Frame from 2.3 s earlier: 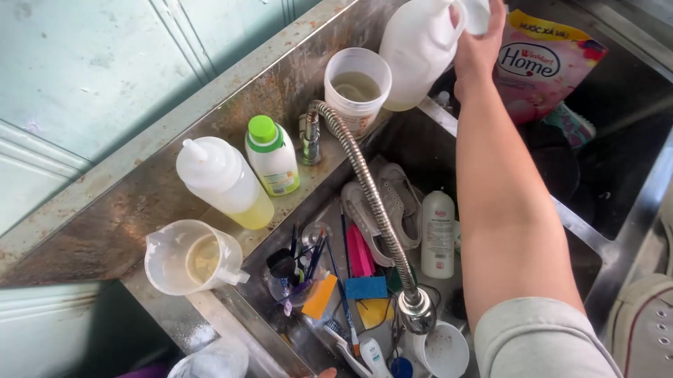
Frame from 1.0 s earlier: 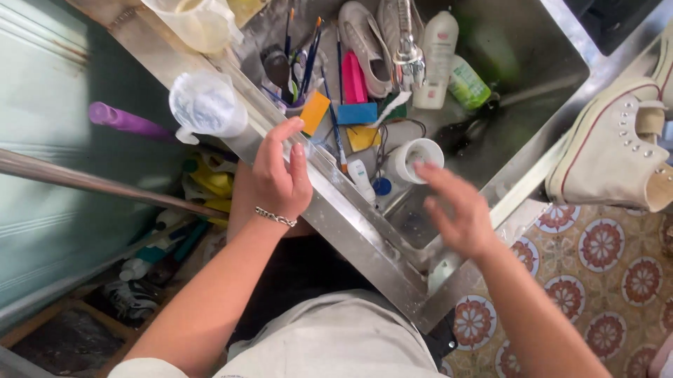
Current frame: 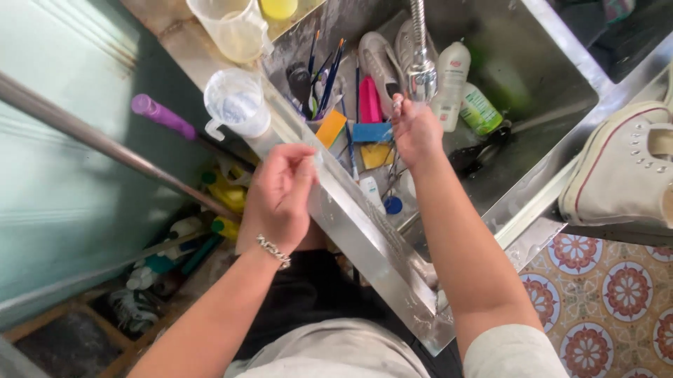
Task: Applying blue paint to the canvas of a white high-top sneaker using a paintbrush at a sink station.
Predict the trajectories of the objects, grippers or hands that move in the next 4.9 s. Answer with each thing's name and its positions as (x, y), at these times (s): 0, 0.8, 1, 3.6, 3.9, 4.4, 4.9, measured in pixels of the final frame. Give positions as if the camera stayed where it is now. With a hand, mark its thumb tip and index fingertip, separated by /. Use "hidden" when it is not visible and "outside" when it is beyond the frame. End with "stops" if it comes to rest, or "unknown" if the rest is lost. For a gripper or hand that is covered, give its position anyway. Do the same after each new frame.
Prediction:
left hand: (311, 160)/(317, 149) (434, 119)/(419, 110) (428, 129)/(405, 109) (417, 69)/(423, 90) (428, 92)/(434, 77) (410, 94)/(396, 79) (380, 94)/(378, 67)
right hand: (404, 102)/(405, 93) (421, 92)/(409, 93) (425, 74)/(410, 95) (615, 252)/(624, 181) (427, 102)/(420, 91) (409, 116)/(400, 117) (418, 122)/(426, 107)

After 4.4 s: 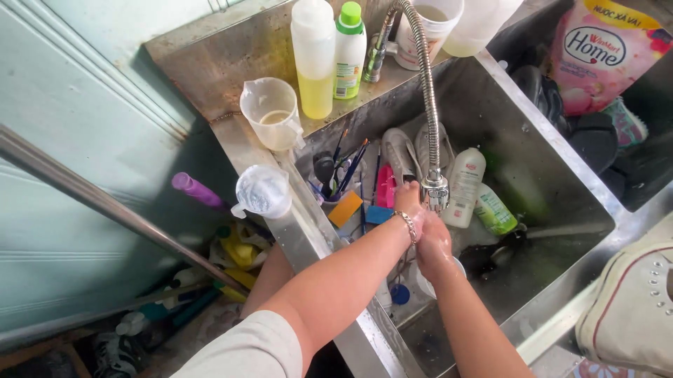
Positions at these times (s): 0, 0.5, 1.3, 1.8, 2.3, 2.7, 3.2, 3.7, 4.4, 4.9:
long blue paintbrush: (363, 205) (363, 205) (363, 205) (362, 221) (455, 233) (479, 287) (519, 363) (444, 301) (445, 289) (447, 280)
small plastic measuring cup of blue paint: (263, 192) (263, 192) (263, 192) (263, 192) (263, 192) (265, 194) (374, 242) (376, 240) (388, 237) (386, 235)
left hand: (422, 190)/(411, 174) (393, 188)/(393, 164) (406, 95)/(401, 91) (396, 124)/(396, 99) (285, 233)/(218, 194) (287, 220)/(250, 215) (367, 260)/(346, 245) (368, 257)/(354, 229) (374, 254)/(359, 241) (366, 252)/(355, 242)
right hand: (419, 215)/(410, 213) (428, 219)/(437, 204) (374, 225)/(381, 233) (356, 234)/(367, 229) (422, 233)/(418, 238) (471, 262)/(476, 263) (508, 334)/(497, 323) (423, 274)/(419, 274) (424, 261)/(419, 269) (426, 255)/(422, 261)

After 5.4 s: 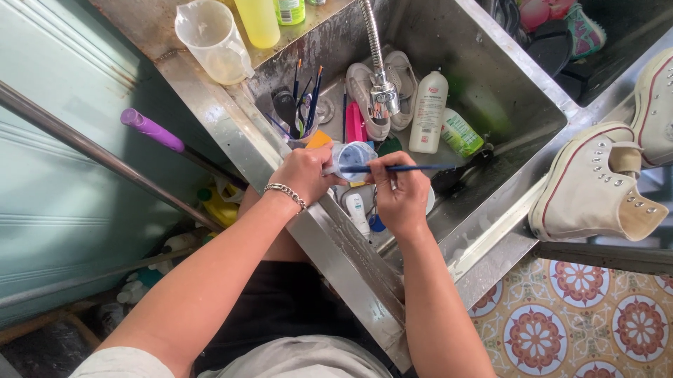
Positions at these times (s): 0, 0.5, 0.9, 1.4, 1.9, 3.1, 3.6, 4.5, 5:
long blue paintbrush: (393, 168) (391, 170) (397, 174) (396, 174) (397, 176) (398, 177) (419, 176) (393, 176) (401, 167)
right hand: (378, 157)/(376, 166) (375, 160)/(373, 166) (377, 160)/(373, 164) (374, 161)/(370, 167) (373, 162)/(369, 167) (384, 165)/(380, 171) (401, 163)/(395, 167) (376, 163)/(372, 166) (384, 156)/(377, 161)

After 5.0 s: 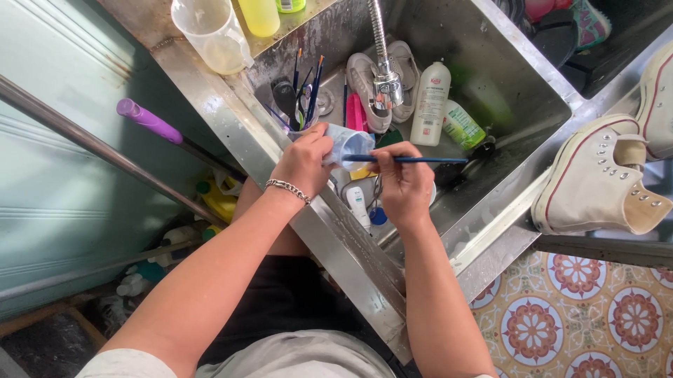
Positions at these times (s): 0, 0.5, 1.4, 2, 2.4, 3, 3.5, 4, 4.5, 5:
long blue paintbrush: (404, 160) (417, 174) (397, 173) (402, 164) (391, 172) (402, 168) (396, 172) (392, 169) (394, 164) (396, 160)
right hand: (387, 148)/(380, 153) (393, 160)/(386, 163) (381, 157)/(375, 160) (382, 155)/(375, 158) (375, 156)/(369, 160) (376, 157)/(373, 162) (375, 155)/(368, 159) stops

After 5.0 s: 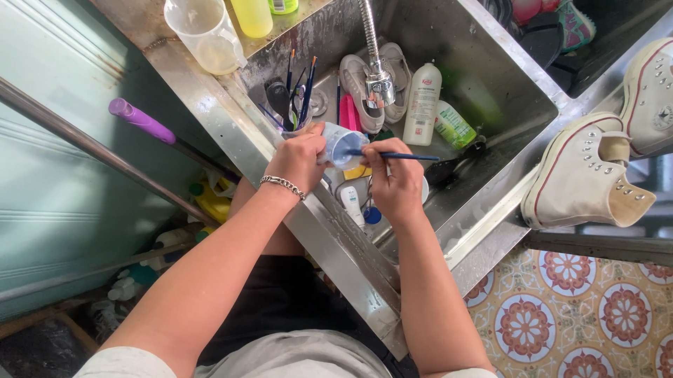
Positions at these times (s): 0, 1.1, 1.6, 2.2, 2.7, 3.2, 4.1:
long blue paintbrush: (390, 155) (406, 160) (394, 162) (389, 153) (388, 163) (382, 165) (381, 162)
right hand: (367, 148)/(361, 155) (382, 145)/(371, 147) (371, 147)/(362, 152) (371, 144)/(363, 148) (370, 150)/(360, 153) (364, 153)/(355, 158) (362, 151)/(358, 151)

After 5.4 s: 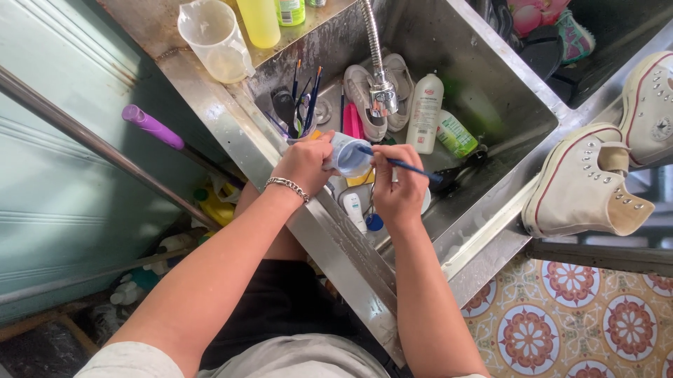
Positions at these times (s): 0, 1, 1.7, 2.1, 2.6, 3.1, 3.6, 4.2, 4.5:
long blue paintbrush: (399, 164) (447, 186) (450, 185) (474, 186) (479, 173) (489, 190) (499, 209) (453, 236) (432, 232)
small plastic measuring cup of blue paint: (350, 155) (417, 199) stops
white high-top sneaker: (584, 186) (584, 186) (584, 186) (584, 186) (605, 172) (607, 197) (379, 194) (364, 196) (365, 195)
left hand: (335, 173)/(323, 164) (410, 220)/(409, 204) (389, 199)/(396, 192) (413, 149)/(420, 145) (589, 252)/(602, 229) (624, 244)/(583, 207) (374, 261)/(354, 240) (368, 251)/(340, 204) (364, 254)/(349, 209)
right hand: (373, 153)/(366, 155) (437, 181)/(434, 181) (445, 178)/(438, 180) (479, 175)/(470, 176) (465, 170)/(459, 176) (471, 168)/(468, 171) (509, 200)/(503, 200) (487, 246)/(480, 247) (453, 231)/(457, 235)

